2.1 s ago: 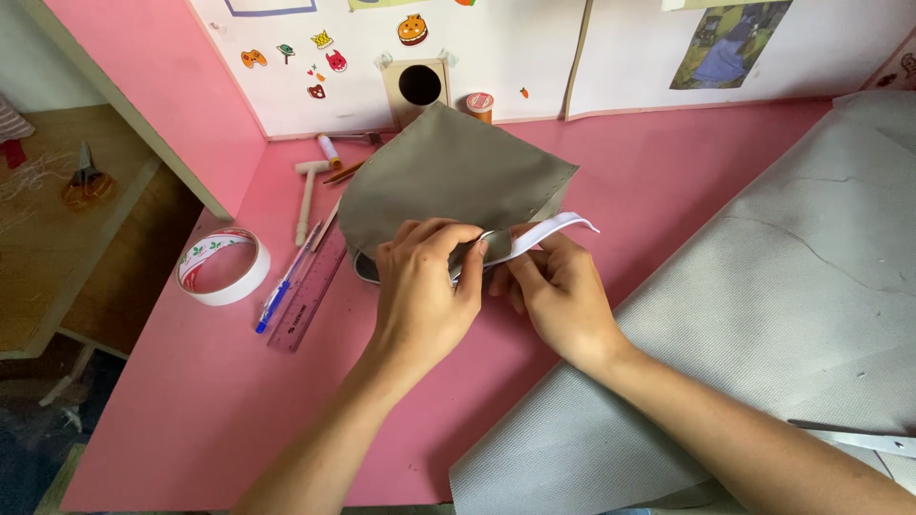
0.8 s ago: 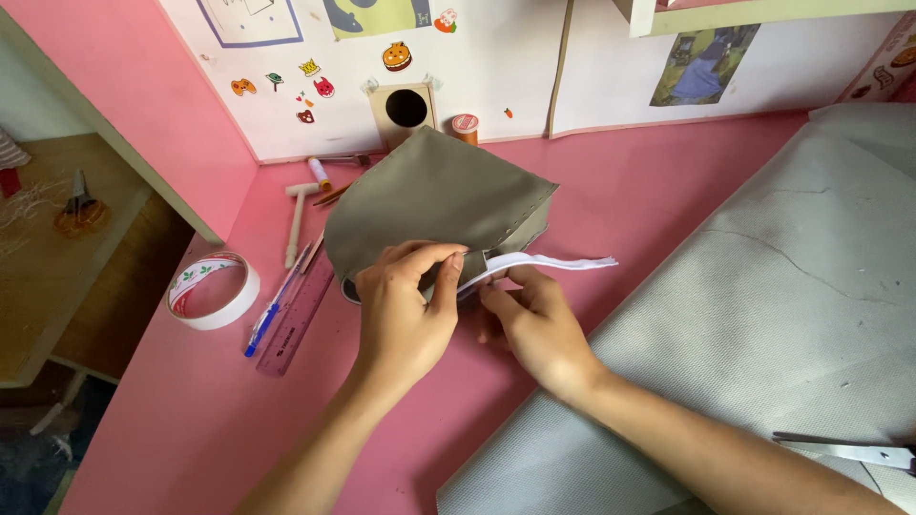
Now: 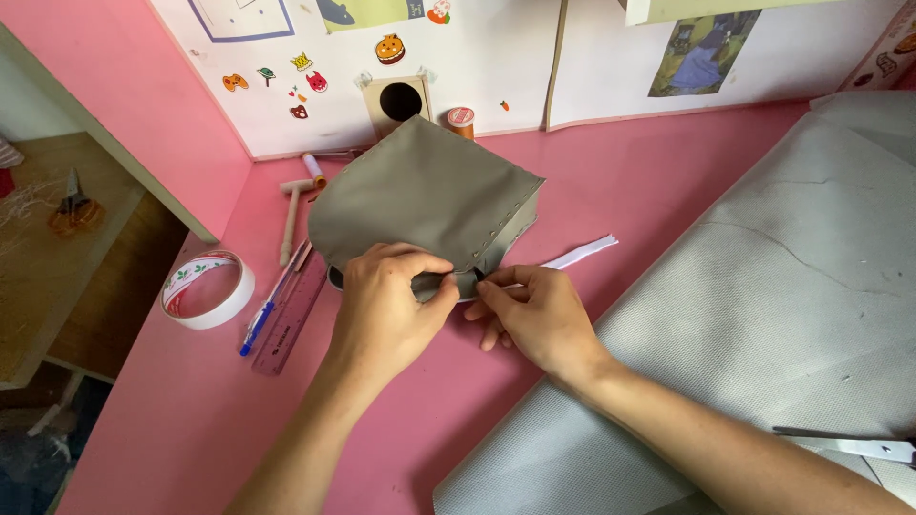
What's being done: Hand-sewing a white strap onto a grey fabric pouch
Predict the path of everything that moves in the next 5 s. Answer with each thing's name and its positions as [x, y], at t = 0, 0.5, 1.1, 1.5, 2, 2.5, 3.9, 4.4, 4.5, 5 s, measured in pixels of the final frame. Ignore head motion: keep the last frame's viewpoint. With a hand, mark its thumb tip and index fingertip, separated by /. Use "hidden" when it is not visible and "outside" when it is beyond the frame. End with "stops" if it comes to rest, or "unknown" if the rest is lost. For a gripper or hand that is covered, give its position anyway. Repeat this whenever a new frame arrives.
grey fabric pouch: [422, 200] [428, 198] [430, 201] [430, 203] [426, 204] [434, 208] [474, 197] stops
white strap: [577, 255] [541, 236] [543, 233] [544, 231] [567, 243] [517, 251] [500, 229] [511, 226] [515, 225] [518, 230]
sewing needle with thread: [477, 276] [478, 265] [482, 258] [484, 258] [476, 257] [456, 274] [468, 258] [474, 260] stops
left hand: [448, 275]/[451, 270] [442, 267]/[447, 267] [451, 273]/[456, 274] [461, 273]/[460, 273] [443, 255]/[449, 259] [421, 249]/[433, 252] [447, 255]/[452, 251] [450, 251]/[458, 247] [450, 254]/[459, 249] [456, 253]/[468, 249]
right hand: [481, 288]/[473, 292] [476, 277]/[461, 285] [480, 273]/[462, 281] [479, 271]/[462, 281] [489, 268]/[482, 268] [466, 274]/[453, 284] [478, 258]/[464, 273] [483, 265]/[463, 272] stops

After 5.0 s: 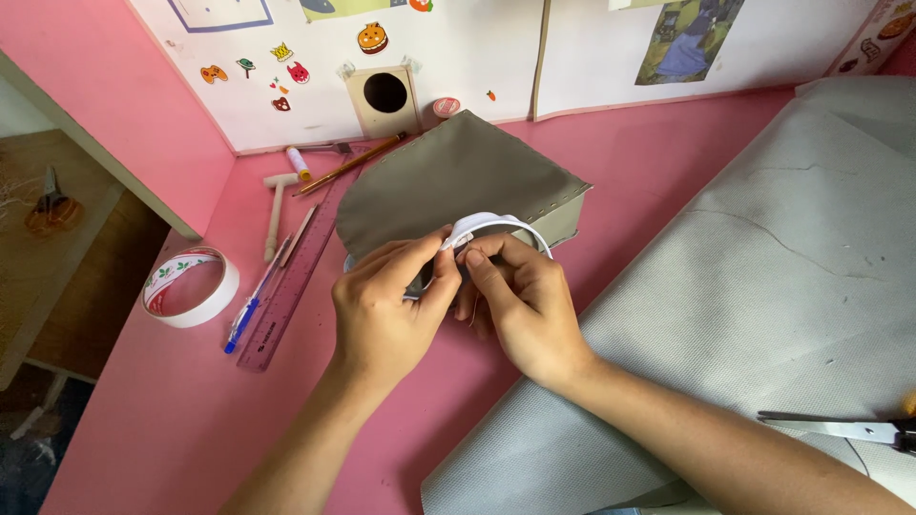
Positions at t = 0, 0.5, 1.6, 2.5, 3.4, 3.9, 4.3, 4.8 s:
grey fabric pouch: [459, 193] [452, 189] [445, 193] [447, 189] [446, 187] [444, 189] stops
white strap: [502, 220] [519, 236] [528, 232] [519, 326] [512, 334] [526, 330] [539, 317] [521, 279]
sewing needle with thread: [462, 250] hidden hidden [472, 260] [468, 266] [469, 260] [481, 260] [505, 229]
left hand: [440, 245]/[452, 240] [454, 269]/[469, 259] [441, 260]/[453, 261] [462, 262]/[465, 264] [452, 260]/[452, 263] [454, 262]/[456, 265] [449, 256]/[452, 260] [457, 262]/[460, 263]
right hand: [472, 256]/[451, 266] [480, 258]/[460, 262] [518, 269]/[504, 272] [482, 274]/[482, 277] [475, 277]/[470, 304] [480, 269]/[475, 296] [482, 270]/[477, 281] [511, 235]/[511, 233]

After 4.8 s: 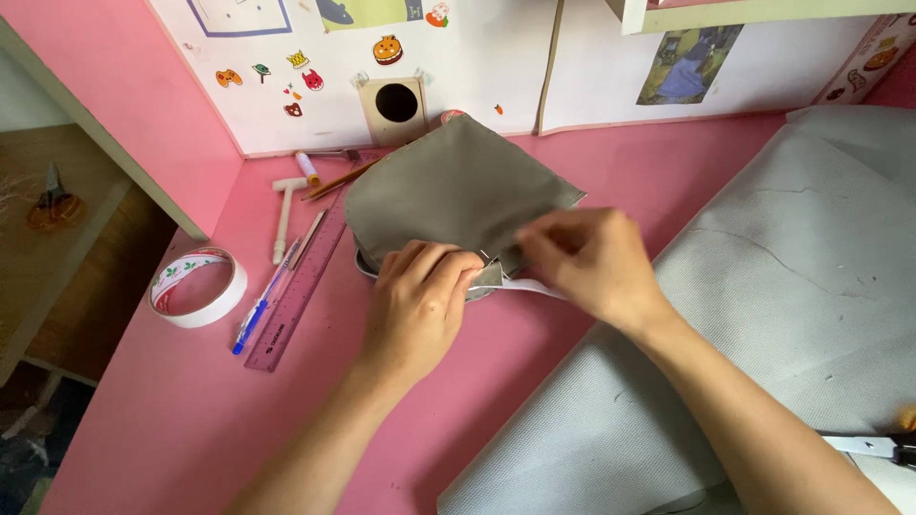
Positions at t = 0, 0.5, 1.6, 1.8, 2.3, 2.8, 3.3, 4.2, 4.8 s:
grey fabric pouch: [457, 200] [456, 201] [464, 206] [469, 205] [477, 212] [477, 208] [470, 210] [486, 215] [480, 206]
white strap: [532, 286] [544, 290] [577, 285] [618, 261] [575, 299] [539, 308] [547, 308] [587, 283] [569, 285]
sewing needle with thread: [517, 237] [519, 219] [485, 261] [498, 241] [587, 171] [506, 226] [548, 203] [599, 158] [562, 185]
left hand: [471, 268]/[474, 269] [483, 285]/[483, 287] [477, 276]/[482, 276] [488, 276]/[485, 278] [482, 277]/[479, 279] [519, 278]/[502, 257] [492, 273]/[490, 277] [432, 267]/[454, 262] [498, 282]/[501, 261]
right hand: [523, 243]/[522, 241] [520, 241]/[514, 249] [494, 266]/[485, 256] [500, 247]/[488, 243] [593, 166]/[580, 163] [503, 241]/[492, 226] [554, 189]/[542, 184] [610, 154]/[594, 160] [573, 182]/[558, 191]

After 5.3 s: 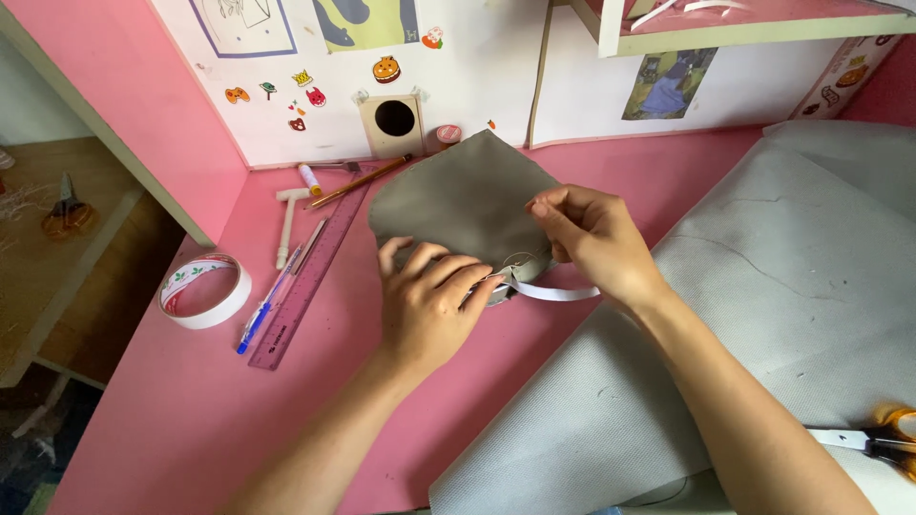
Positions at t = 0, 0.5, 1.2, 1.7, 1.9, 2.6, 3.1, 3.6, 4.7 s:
grey fabric pouch: [469, 213] [479, 207] [572, 205] [537, 205] [507, 200] [487, 212] [508, 235] [515, 247] [440, 196]
white strap: [555, 293] hidden hidden hidden [629, 249] [614, 273] [573, 325] hidden [576, 292]
sewing needle with thread: [531, 206] [523, 238] hidden hidden hidden hidden hidden hidden hidden
left hand: [492, 274]/[488, 274] [428, 248]/[443, 235] [461, 271]/[447, 216] [411, 235]/[397, 203] [399, 229]/[385, 198] [419, 241]/[373, 192] [431, 260]/[442, 270] [446, 282]/[467, 300] [417, 227]/[356, 186]
right hand: [536, 208]/[531, 223] [530, 248]/[515, 231] [641, 172]/[626, 162] [634, 173]/[621, 172] [622, 188]/[620, 184] [600, 177]/[588, 174] [608, 196]/[623, 191] [621, 188]/[612, 177] [531, 230]/[527, 234]

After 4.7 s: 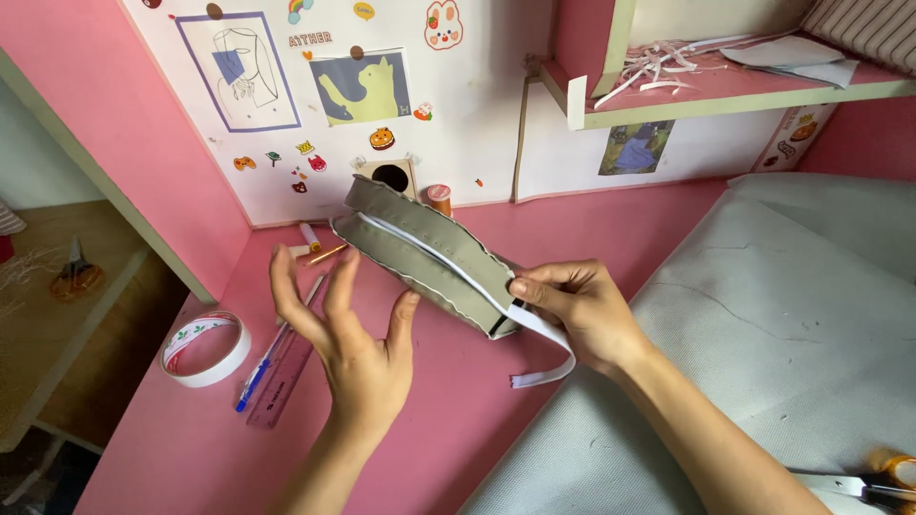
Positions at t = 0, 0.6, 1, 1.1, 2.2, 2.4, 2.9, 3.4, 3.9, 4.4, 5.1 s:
grey fabric pouch: [429, 257] [450, 253] [475, 238] [479, 238] [487, 238] [494, 242] [496, 248] [492, 251] [499, 252] [515, 243] [507, 239]
white strap: [558, 343] [506, 342] [546, 341] [551, 343] [574, 353] [548, 364] [507, 381] [500, 397] [394, 357] [529, 276] [511, 290]
left hand: [407, 289]/[352, 257] [432, 304]/[379, 235] [494, 346]/[478, 281] [499, 351]/[487, 283] [500, 351]/[505, 293] [494, 347]/[495, 288] [491, 349]/[497, 298] [479, 336]/[493, 323] [392, 356]/[432, 309] [517, 276]/[538, 291] [524, 324]/[507, 321]
right hand: [514, 286]/[511, 290] [508, 292]/[511, 290] [523, 275]/[545, 289] [526, 275]/[549, 286] [529, 296]/[539, 293] [522, 311]/[539, 304] [523, 299]/[536, 318] [507, 303]/[525, 315] [519, 298]/[545, 311] [538, 290]/[545, 311] [538, 277]/[555, 300]

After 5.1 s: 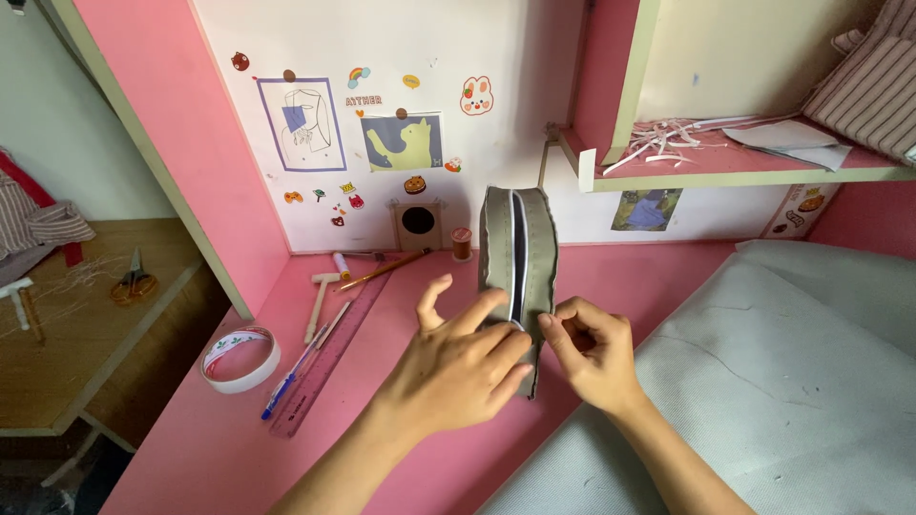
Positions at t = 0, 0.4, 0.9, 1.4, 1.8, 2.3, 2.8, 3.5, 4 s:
grey fabric pouch: [517, 282] [513, 283] [508, 287] [500, 289] stops
left hand: [526, 357]/[511, 353] [522, 375]/[512, 355] [492, 341]/[480, 320] [500, 345]/[473, 310] [514, 358]/[490, 312] [510, 348]/[503, 347] [502, 340]/[496, 338] [500, 348]/[494, 340] [496, 346]/[492, 339]
right hand: [543, 317]/[557, 340] [547, 330]/[550, 339] [531, 330]/[536, 340] [530, 331]/[541, 344] [540, 332]/[549, 351] [549, 330]/[544, 351] [529, 332]/[535, 347] [520, 354]/[527, 352] [518, 353]/[522, 348]

